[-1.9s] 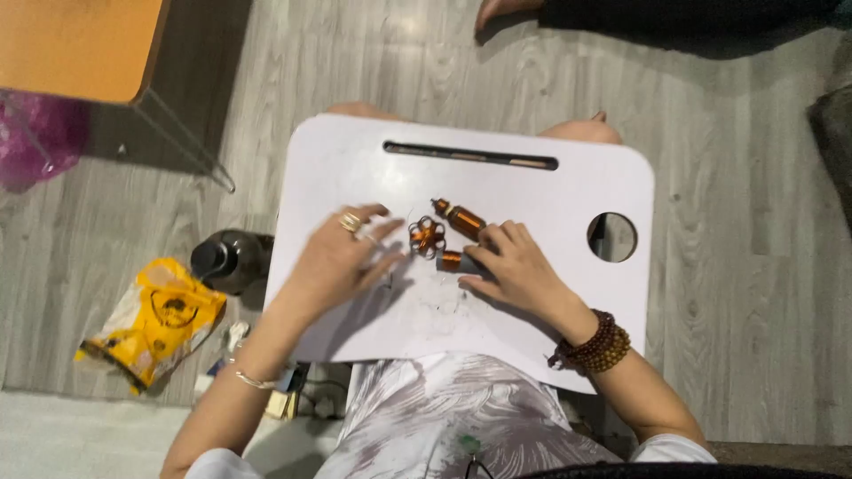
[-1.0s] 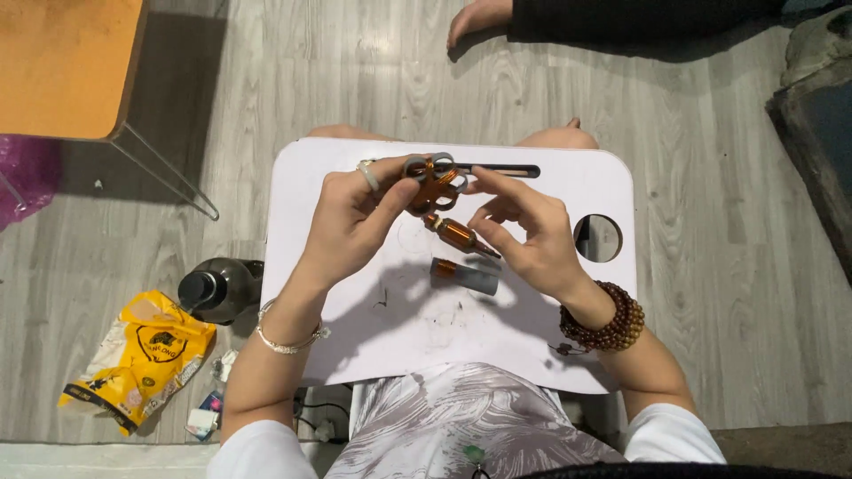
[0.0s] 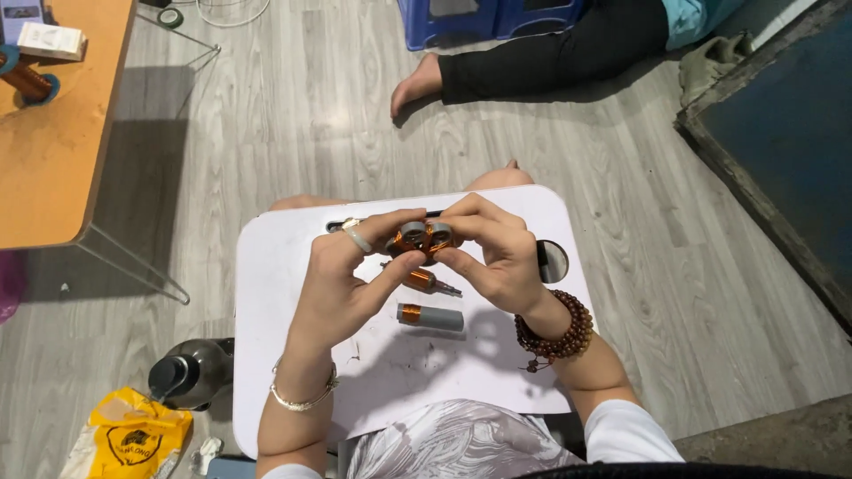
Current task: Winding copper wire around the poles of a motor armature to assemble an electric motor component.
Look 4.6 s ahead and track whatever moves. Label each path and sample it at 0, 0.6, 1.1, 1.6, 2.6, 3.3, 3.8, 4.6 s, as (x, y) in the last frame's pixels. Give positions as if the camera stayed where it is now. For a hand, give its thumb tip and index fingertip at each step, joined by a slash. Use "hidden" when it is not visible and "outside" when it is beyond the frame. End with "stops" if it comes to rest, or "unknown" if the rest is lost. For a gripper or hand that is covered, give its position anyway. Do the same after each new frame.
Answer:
copper-wound armature with grey rings: (422, 241) (430, 229) (432, 227) (442, 227) (444, 220) (440, 227) (438, 232) (427, 229)
left hand: (421, 259)/(423, 217) (424, 261)/(417, 203) (419, 251)/(415, 209) (409, 238)/(424, 238) (435, 246)/(425, 215) (436, 258)/(406, 204) (436, 261)/(409, 213) (429, 255)/(417, 216)
right hand: (436, 252)/(426, 225) (455, 236)/(444, 210) (446, 244)/(440, 193) (447, 247)/(455, 189) (468, 235)/(467, 190) (457, 238)/(462, 231) (464, 239)/(473, 230) (460, 249)/(476, 245)

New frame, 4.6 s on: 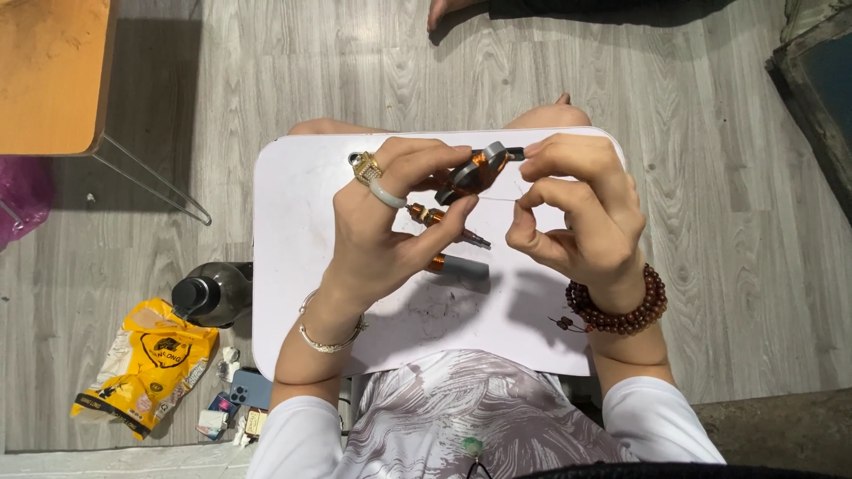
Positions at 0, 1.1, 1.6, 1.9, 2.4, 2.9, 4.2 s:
copper-wound armature with grey rings: (474, 173) (438, 178) (430, 174) (411, 151) (379, 154) (345, 136) (414, 155)
left hand: (471, 204)/(465, 155) (468, 194)/(462, 154) (475, 204)/(466, 144) (456, 177)/(441, 114) (417, 192)/(390, 134) (398, 150)/(356, 108) (459, 189)/(433, 140)
right hand: (507, 200)/(529, 197) (494, 171)/(485, 162) (544, 139)/(538, 129) (547, 140)/(541, 131) (548, 136)/(545, 129) (546, 143)/(538, 134) (465, 185)/(467, 172)

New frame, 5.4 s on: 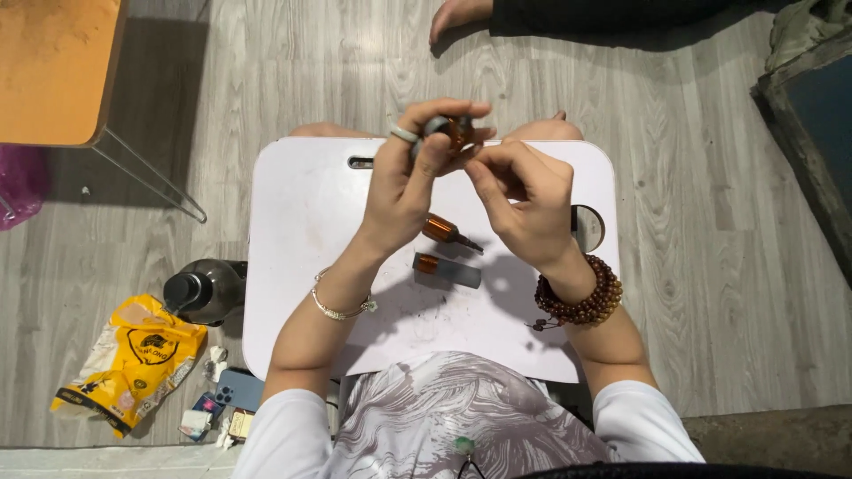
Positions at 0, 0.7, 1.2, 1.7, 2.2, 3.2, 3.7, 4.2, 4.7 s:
copper-wound armature with grey rings: (450, 138) (440, 140) (462, 145) (477, 156) (470, 160) (465, 158) (455, 159) (457, 149) (455, 149)
left hand: (442, 133)/(469, 101) (396, 119)/(429, 105) (443, 141)/(466, 109) (463, 176)/(489, 99) (460, 180)/(496, 122) (472, 172)/(469, 126) (466, 169)/(465, 128) (465, 157)/(461, 119) (467, 160)/(459, 115)
right hand: (467, 161)/(470, 169) (465, 163)/(465, 172) (476, 165)/(473, 171) (474, 181)/(476, 193) (477, 178)/(481, 193) (485, 174)/(496, 178) (506, 155)/(510, 166) (517, 131)/(518, 146) (490, 167)/(493, 147)

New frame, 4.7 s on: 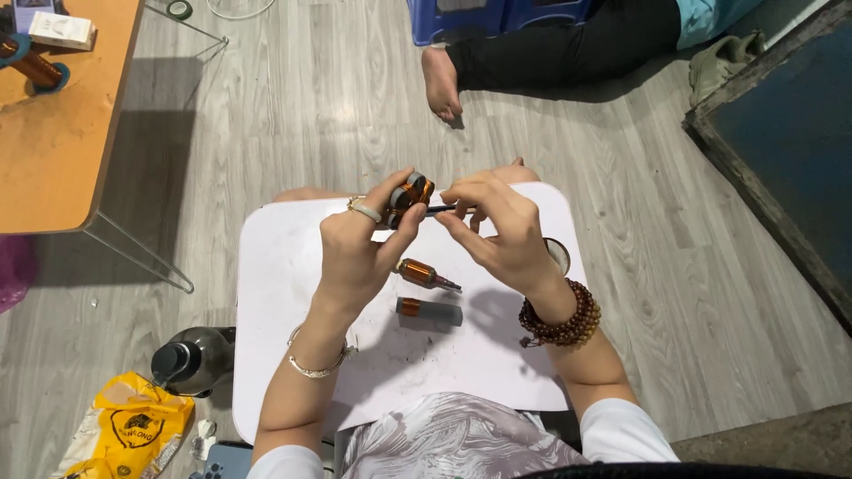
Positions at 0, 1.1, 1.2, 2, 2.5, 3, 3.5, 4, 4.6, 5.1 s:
copper-wound armature with grey rings: (409, 198) (415, 204) (388, 206) (410, 213) (413, 217) (418, 232) (419, 244) (398, 221) (414, 217) (441, 224)
left hand: (421, 207)/(408, 169) (427, 209)/(423, 174) (401, 211)/(390, 177) (414, 222)/(414, 177) (427, 232)/(422, 189) (427, 251)/(427, 203) (420, 255)/(432, 215) (398, 229)/(407, 189) (436, 234)/(413, 200) (445, 231)/(434, 222)
right hand: (443, 210)/(442, 193) (463, 183)/(468, 194) (494, 156)/(497, 163) (452, 220)/(449, 215) (451, 218)/(451, 216) (453, 229)/(459, 233) (451, 247)/(447, 248) (488, 242)/(486, 243) (459, 230)/(453, 218) (463, 220)/(464, 208)

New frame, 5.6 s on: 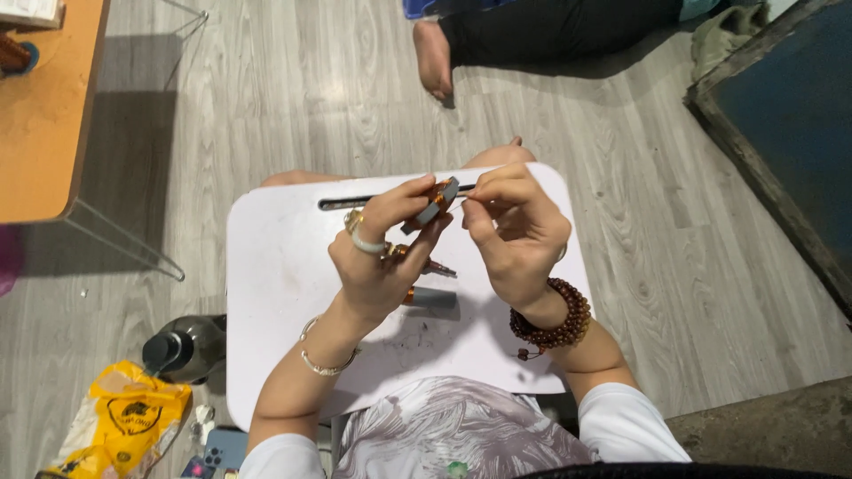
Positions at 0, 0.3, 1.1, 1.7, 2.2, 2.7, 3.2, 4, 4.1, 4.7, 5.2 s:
left hand: (445, 214)/(425, 202) (446, 213)/(420, 195) (443, 211)/(412, 194) (446, 213)/(414, 193) (445, 214)/(415, 191) (438, 217)/(406, 193) (447, 223)/(421, 198) (451, 224)/(425, 197) (451, 225)/(425, 198) (442, 223)/(413, 199) (429, 223)/(407, 194)
right hand: (470, 195)/(475, 190) (459, 195)/(469, 193) (454, 196)/(452, 196) (457, 191)/(449, 196) (462, 193)/(454, 197) (460, 201)/(460, 196) (454, 199)/(457, 201) (462, 200)/(466, 200) (466, 199)/(470, 200) (484, 199)/(487, 207) (452, 203)/(447, 209)

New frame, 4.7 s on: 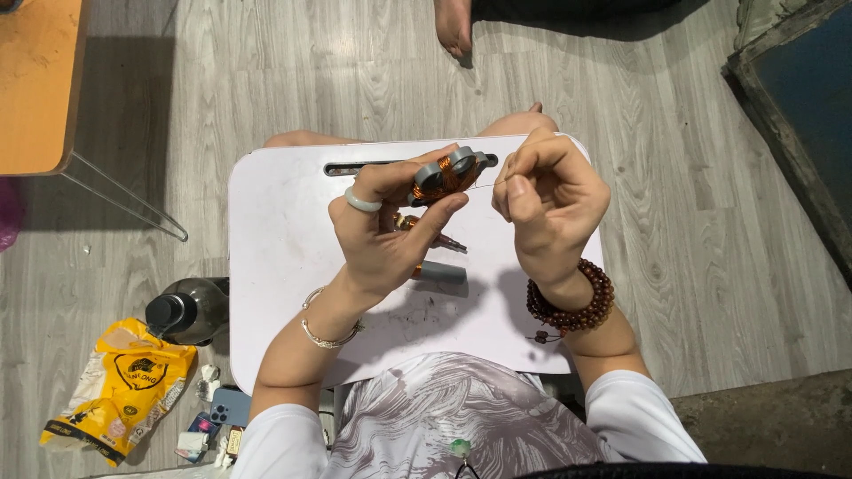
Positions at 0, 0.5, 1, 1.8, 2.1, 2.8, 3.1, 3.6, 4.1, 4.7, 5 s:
copper-wound armature with grey rings: (446, 177) (444, 173) (449, 183) (436, 181) (445, 183) (459, 191) (455, 189) (452, 178) (449, 177) stops
left hand: (463, 196)/(434, 168) (449, 195)/(427, 162) (456, 202)/(444, 173) (449, 199)/(427, 165) (456, 206)/(431, 177) (463, 211)/(444, 193) (464, 208)/(441, 190) (467, 195)/(439, 174) (463, 193)/(436, 176) (459, 191)/(427, 175) (460, 191)/(429, 174)
right hand: (511, 172)/(513, 181) (476, 175)/(470, 180) (492, 174)/(487, 189) (485, 199)/(482, 189) (480, 200)/(479, 194) (518, 182)/(509, 189) (560, 148)/(555, 152) (502, 175)/(504, 161) (490, 172)/(502, 172) (479, 175)/(484, 171) (480, 173)/(484, 170)

